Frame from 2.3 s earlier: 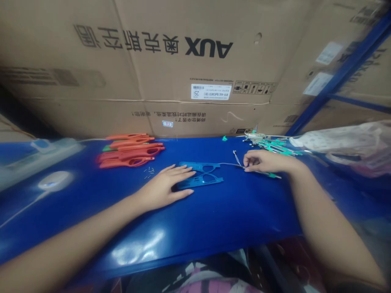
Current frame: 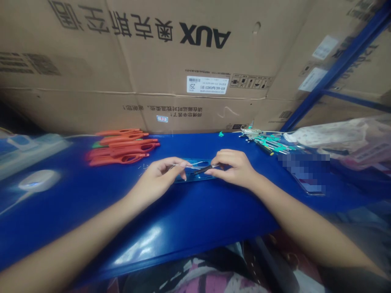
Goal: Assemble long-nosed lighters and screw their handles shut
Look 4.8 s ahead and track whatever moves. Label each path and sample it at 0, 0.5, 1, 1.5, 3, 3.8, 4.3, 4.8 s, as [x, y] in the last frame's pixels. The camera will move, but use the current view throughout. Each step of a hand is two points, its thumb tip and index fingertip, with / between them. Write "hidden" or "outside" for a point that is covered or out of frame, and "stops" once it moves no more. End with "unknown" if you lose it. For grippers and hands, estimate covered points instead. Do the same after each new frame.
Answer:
metal lighter nozzle with wires and green tip: [208, 168] [206, 168] [205, 169] [205, 171] [203, 175] [197, 183] stops
left hand: [190, 165]/[190, 169] [190, 164]/[190, 170] [192, 174]/[191, 180] [195, 179]/[194, 176] [189, 186]/[196, 179] [193, 189]/[199, 181] stops
right hand: [205, 171]/[214, 171] [206, 173]/[212, 171] [206, 172]/[212, 168] [206, 174]/[205, 171] [209, 174]/[205, 172] [203, 186]/[197, 179] [205, 183]/[204, 181] [205, 182]/[202, 179]

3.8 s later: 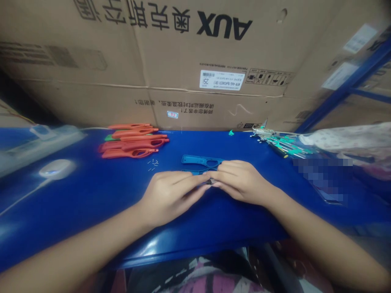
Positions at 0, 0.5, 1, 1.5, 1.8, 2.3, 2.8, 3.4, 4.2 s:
metal lighter nozzle with wires and green tip: [211, 181] [212, 179] [211, 179] [211, 180] [211, 181] [215, 181] [222, 173] [222, 176] [228, 173]
left hand: [203, 188]/[210, 180] [204, 185]/[210, 179] [205, 186]/[209, 180] [206, 186]/[208, 184] [205, 187]/[207, 184] [207, 188]/[209, 186] [200, 182]/[211, 172] [206, 184]/[210, 176] [205, 174]/[209, 171]
right hand: [214, 185]/[207, 177] [216, 182]/[214, 180] [216, 182]/[212, 178] [216, 184]/[213, 178] [213, 182]/[213, 181] [210, 186]/[222, 184] [219, 175]/[233, 180] [222, 176]/[244, 182] [227, 176]/[227, 175]

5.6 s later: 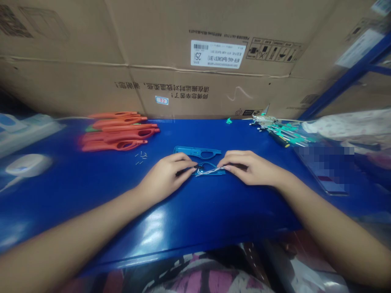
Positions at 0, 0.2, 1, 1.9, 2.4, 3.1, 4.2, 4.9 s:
blue lighter handle half (base shell): [203, 171] [203, 171] [203, 171] [203, 171] [203, 170] [204, 170] [195, 177] [190, 177]
metal lighter nozzle with wires and green tip: [220, 169] [220, 170] [226, 161] [221, 172] [220, 172] [222, 171] [213, 176] [213, 178]
left hand: [195, 170]/[200, 166] [195, 171]/[200, 167] [196, 171]/[201, 157] [196, 172]/[200, 170] [196, 171]/[200, 167] [196, 171]/[201, 167] [188, 179]/[193, 177] [185, 181]/[192, 181]
right hand: [226, 168]/[218, 170] [226, 169]/[218, 171] [227, 159]/[220, 160] [226, 173]/[219, 174] [226, 172]/[216, 172] [224, 170]/[217, 170] [215, 179]/[218, 177] [209, 179]/[221, 179]

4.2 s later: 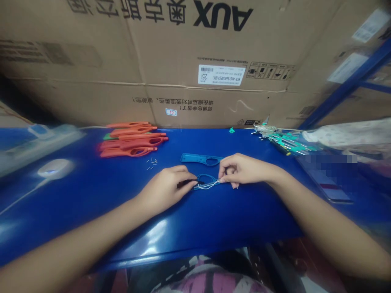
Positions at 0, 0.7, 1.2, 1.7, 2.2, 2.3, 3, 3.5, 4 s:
blue lighter handle half (base shell): [202, 181] [200, 181] [198, 182] [197, 184] stops
metal lighter nozzle with wires and green tip: [218, 181] [218, 183] [214, 182] [212, 183] [207, 183] stops
left hand: [195, 183]/[199, 181] [193, 185]/[198, 185] [192, 182]/[194, 182] stops
right hand: [220, 183]/[223, 182] [214, 184]/[226, 183] [211, 188]/[208, 185] [207, 191]/[210, 187] [209, 185]/[209, 188] [209, 184]/[208, 187] [209, 188]/[208, 184] [208, 187]/[209, 185] [210, 183]/[210, 187]

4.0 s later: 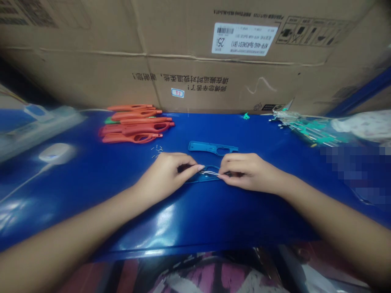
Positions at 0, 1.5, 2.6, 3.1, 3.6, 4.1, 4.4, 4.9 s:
left hand: [203, 169]/[201, 172] [199, 172]/[203, 175] [195, 181]/[204, 169] [200, 181]/[206, 171] [201, 182]/[210, 170] [193, 179]/[207, 170] [196, 182]/[209, 177] [206, 183]/[210, 179]
right hand: [223, 176]/[222, 181] [219, 179]/[216, 174] [218, 178]/[224, 177] [217, 169]/[216, 170] [216, 169]/[218, 173] [221, 172]/[220, 174] [220, 176]/[220, 177] [220, 176]/[220, 177]

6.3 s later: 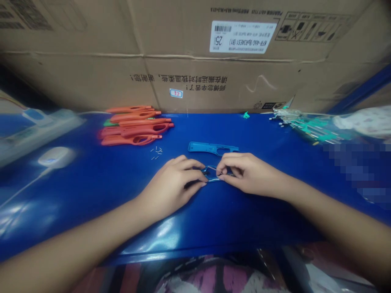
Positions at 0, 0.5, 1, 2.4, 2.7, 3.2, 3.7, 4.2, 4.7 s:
metal lighter nozzle with wires and green tip: [219, 178] [221, 177] [222, 178] [239, 175] stops
small green plastic trigger: [246, 115] [246, 115] [246, 115] [246, 115] [246, 115] [247, 120] [247, 141] [244, 144] [242, 145]
left hand: [204, 183]/[208, 185] [203, 182]/[207, 181] [190, 187]/[208, 181] [196, 180]/[205, 174] [199, 181]/[208, 177] [200, 182]/[209, 176] [203, 181]/[211, 179] [202, 176]/[209, 168] [205, 183]/[210, 173]
right hand: [221, 176]/[218, 178] [224, 174]/[222, 178] [225, 177]/[222, 177] [303, 118]/[298, 120] [287, 117]/[285, 113] [242, 122]/[243, 116] [249, 144]/[244, 142] [247, 132]/[243, 133] [248, 150]/[251, 152]

